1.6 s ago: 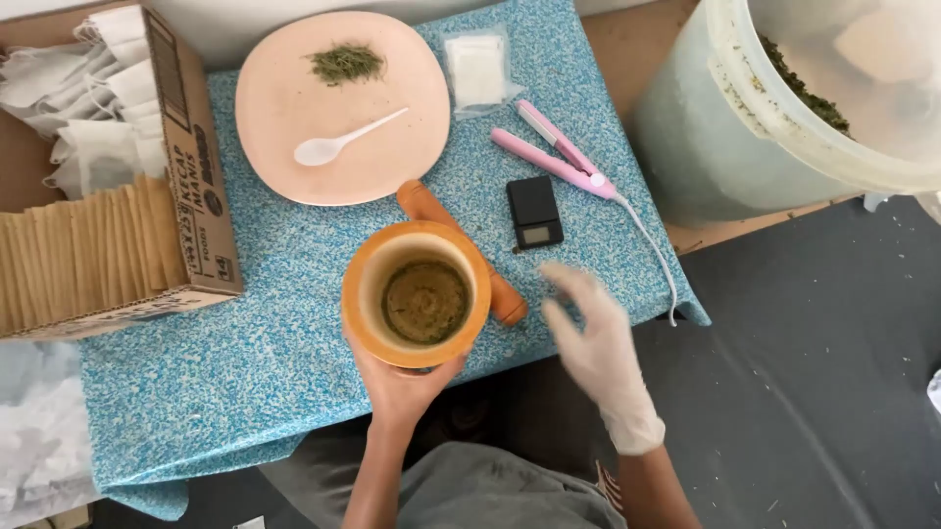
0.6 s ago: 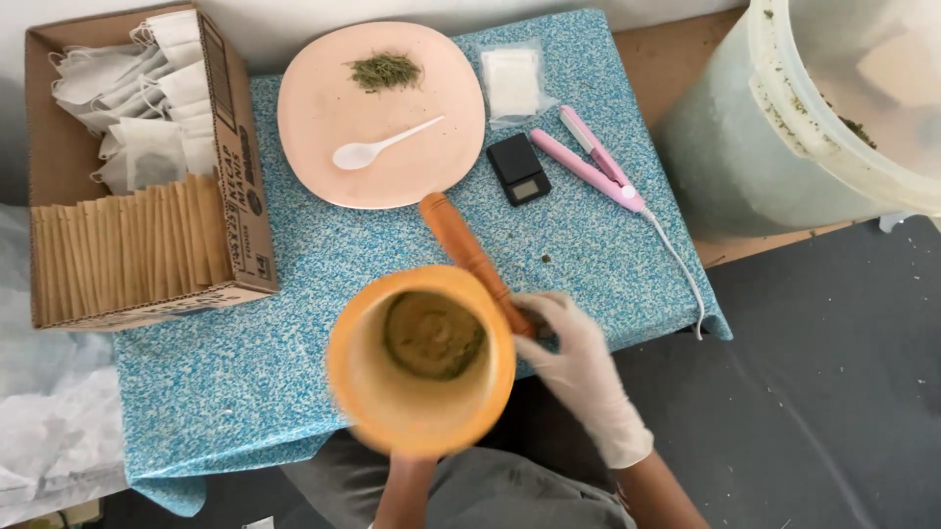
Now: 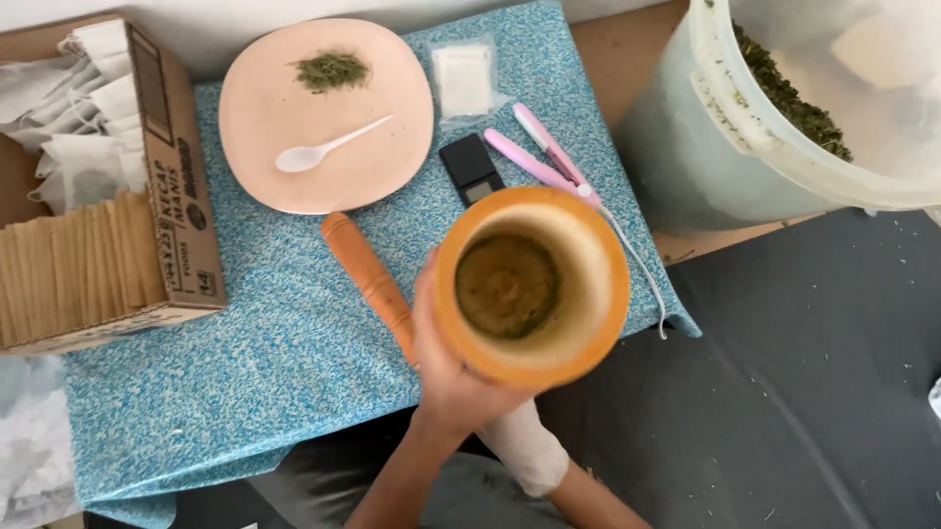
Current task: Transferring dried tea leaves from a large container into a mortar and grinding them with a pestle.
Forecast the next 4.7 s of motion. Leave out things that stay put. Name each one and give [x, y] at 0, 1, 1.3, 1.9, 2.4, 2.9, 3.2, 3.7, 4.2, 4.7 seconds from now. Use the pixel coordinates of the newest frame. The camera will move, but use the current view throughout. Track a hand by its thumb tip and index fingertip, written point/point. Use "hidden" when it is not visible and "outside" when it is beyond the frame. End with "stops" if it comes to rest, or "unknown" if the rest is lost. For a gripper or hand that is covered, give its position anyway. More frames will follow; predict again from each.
wooden mortar: [529, 288] [578, 251] stops
wooden pestle: [375, 288] [363, 312] stops
left hand: [553, 371]/[437, 252] [597, 307]/[533, 217] [598, 308]/[536, 217] [595, 306]/[531, 215] [592, 307]/[530, 216] [592, 306]/[527, 213] [594, 308]/[531, 214] [591, 310]/[523, 216] [594, 312]/[531, 218] [595, 311]/[532, 216]
right hand: [438, 428]/[439, 391] [797, 86]/[797, 81] [735, 88]/[782, 31] [703, 64]/[732, 22] [712, 61]/[732, 14] [748, 75]/[736, 66] [691, 91]/[705, 91] [796, 39]/[792, 16] [820, 86]/[821, 70] [812, 27]/[793, 36]

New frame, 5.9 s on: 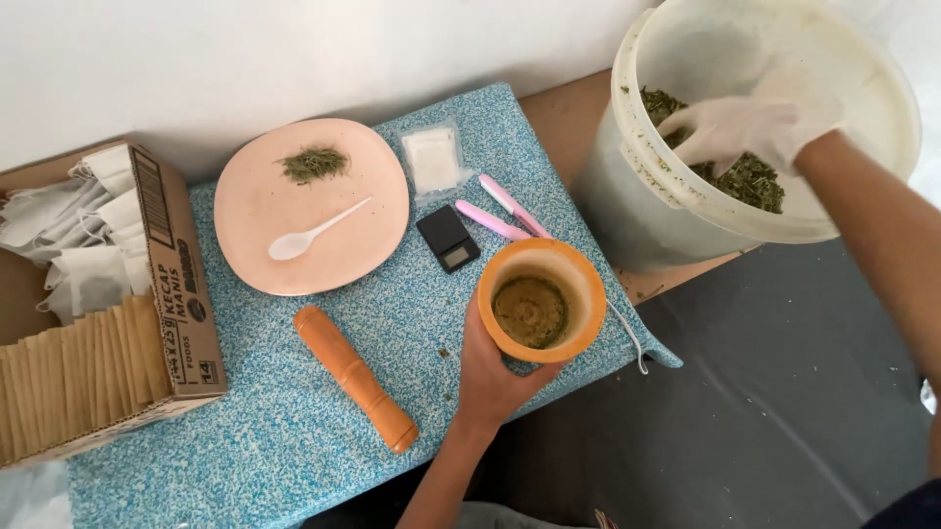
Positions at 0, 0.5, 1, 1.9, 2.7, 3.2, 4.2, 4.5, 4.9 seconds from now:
wooden mortar: [540, 303] [540, 302] [539, 301] [536, 299] [582, 209] [572, 215] [545, 248] [530, 242] [539, 253]
handful of dried tea leaves: hidden hidden hidden [748, 100] [643, 128] [570, 212] [542, 252] [527, 246] [535, 261]
left hand: [567, 351]/[503, 273] [565, 352]/[500, 273] [562, 352]/[499, 272] [560, 352]/[495, 271] [613, 259]/[520, 182] [608, 264]/[519, 189] [577, 290]/[500, 219] [565, 291]/[485, 220] [561, 305]/[491, 229]
right hand: [658, 166]/[647, 135] [668, 163]/[657, 139] [668, 153]/[650, 141] [756, 104]/[739, 82] [684, 148]/[626, 147] [594, 221]/[591, 231] [561, 221]/[538, 228] [579, 243]/[541, 266] [682, 122]/[686, 109]

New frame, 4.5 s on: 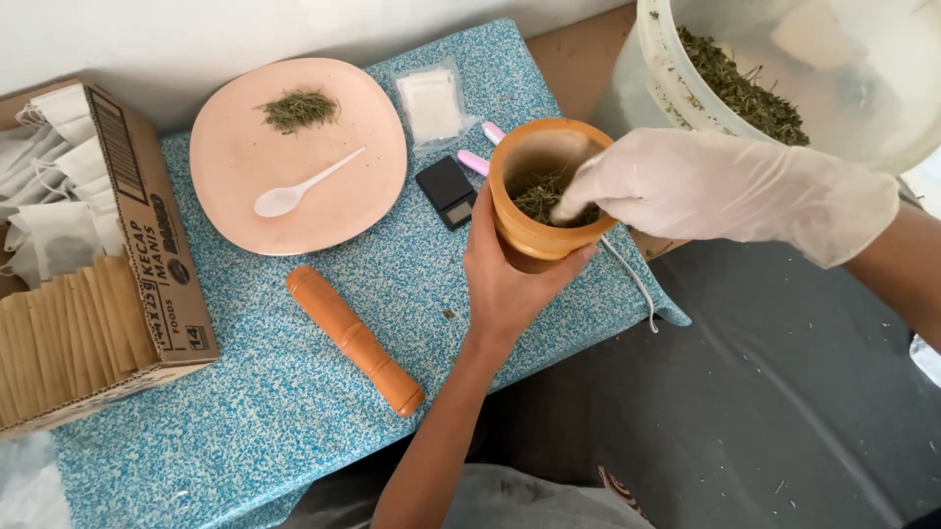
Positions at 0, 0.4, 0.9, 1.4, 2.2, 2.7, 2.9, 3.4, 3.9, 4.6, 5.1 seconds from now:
wooden mortar: [551, 195] [561, 207] [572, 223] [571, 224] [570, 228] [567, 231] [567, 230] [564, 234] [562, 239] outside [227, 417]
wooden pestle: [354, 339] [354, 339] [354, 339] [354, 339] [354, 339] [354, 339] [354, 339] [354, 339] [354, 339] [354, 339] [376, 320]
handful of dried tea leaves: [547, 200] [556, 216] [565, 231] [563, 232] [562, 234] [561, 235] [560, 236] hidden hidden hidden hidden
handful of dried tea leaves: hidden hidden hidden hidden [723, 53] [693, 73] [676, 84] [559, 234] hidden hidden hidden
left hand: [589, 249]/[500, 171] [584, 264]/[508, 181] [595, 282]/[502, 192] [592, 282]/[517, 198] [592, 285]/[517, 201] [592, 290]/[516, 202] [589, 288]/[515, 201] [593, 292]/[508, 200] [587, 294]/[519, 205] outside/[200, 452] [296, 461]/[161, 440]
right hand: [604, 196]/[559, 223] [721, 57]/[726, 41] [684, 108]/[670, 101] [676, 81]/[682, 87] [731, 44]/[719, 38] unknown

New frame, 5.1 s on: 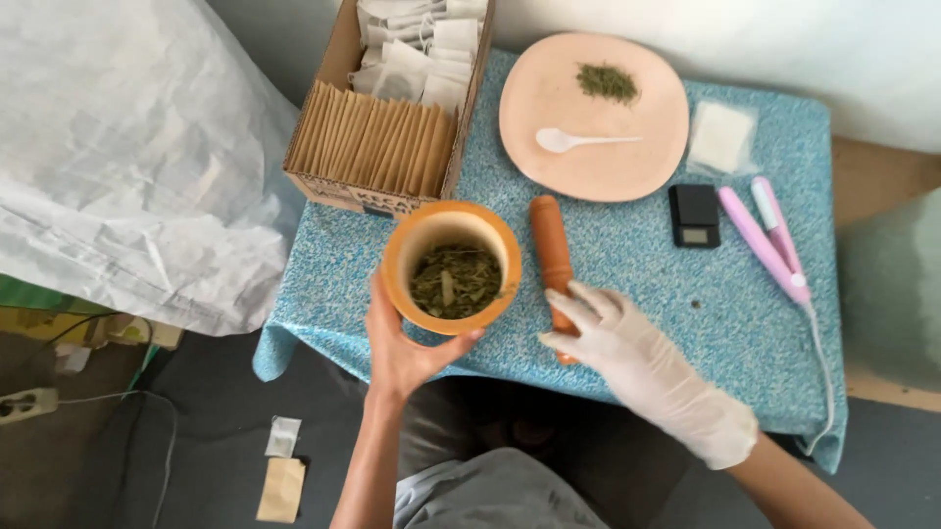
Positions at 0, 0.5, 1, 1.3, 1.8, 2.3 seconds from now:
wooden mortar: [451, 269] [536, 259] [574, 244] [574, 248] [599, 228] [607, 222]
wooden pestle: [556, 276] [664, 281] [675, 240] [779, 176] [664, 174] [645, 193]
left hand: [475, 336]/[401, 254] [550, 320]/[495, 216] [566, 310]/[536, 194] [568, 317]/[536, 208] [586, 296]/[584, 171] [569, 278]/[590, 144]
right hand: [592, 342]/[555, 333] [674, 297]/[694, 258] [676, 205]/[683, 198] outside/[826, 119] [732, 99]/[706, 104] [712, 96]/[678, 166]

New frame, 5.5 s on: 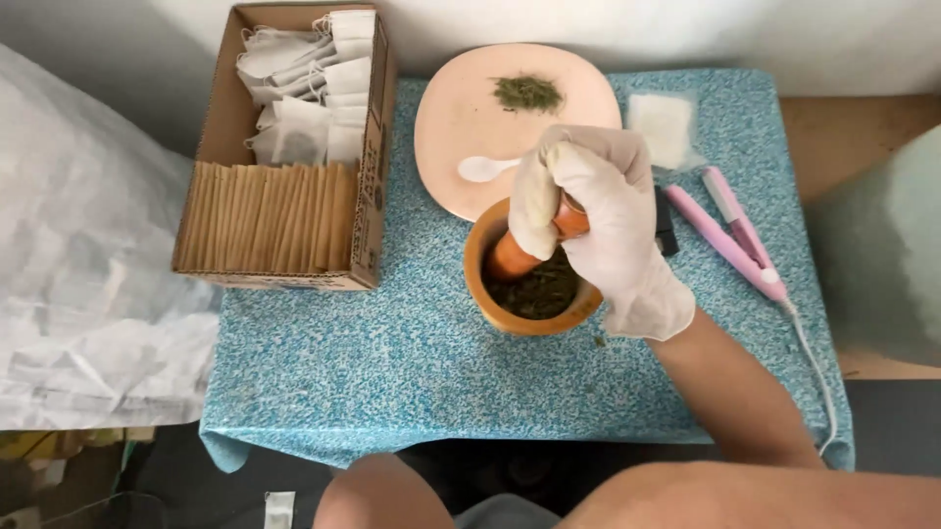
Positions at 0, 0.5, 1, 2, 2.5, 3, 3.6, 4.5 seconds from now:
wooden pestle: [538, 238] [543, 233] [538, 238] [529, 264] [497, 277] [502, 273] [517, 279] [537, 279]
right hand: [545, 150]/[538, 224] [549, 143]/[546, 215] [563, 144]/[562, 211] [553, 191]/[560, 275] [473, 236]/[501, 305] [488, 214]/[507, 279] [529, 210]/[538, 285] [520, 239]/[547, 312]

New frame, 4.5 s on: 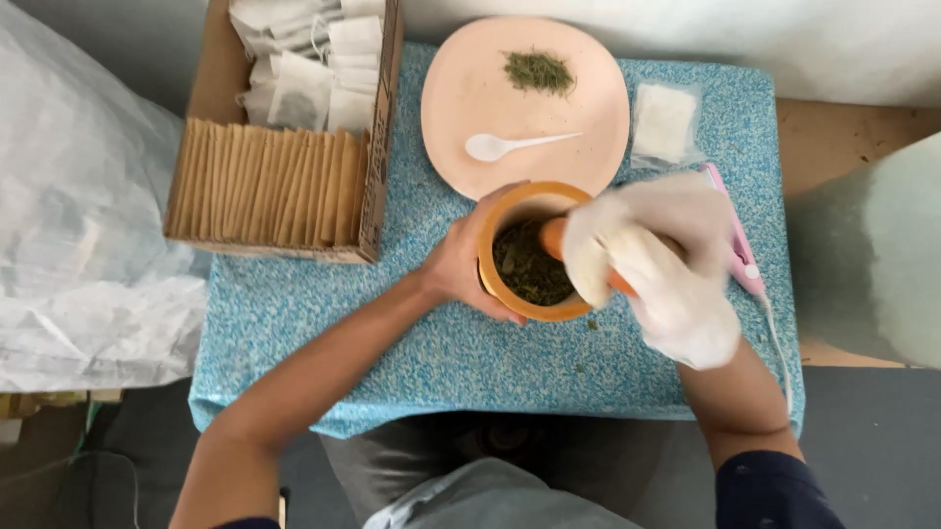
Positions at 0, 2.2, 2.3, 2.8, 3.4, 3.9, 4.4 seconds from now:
wooden pestle: [595, 262] [574, 268] [589, 276] [572, 252] [592, 260] [600, 253] [563, 254]
right hand: [589, 222]/[596, 292] [576, 252]/[585, 305] [598, 270]/[610, 324] [562, 223]/[573, 287] [573, 217]/[591, 300] [608, 231]/[611, 288] [564, 232]/[559, 296]

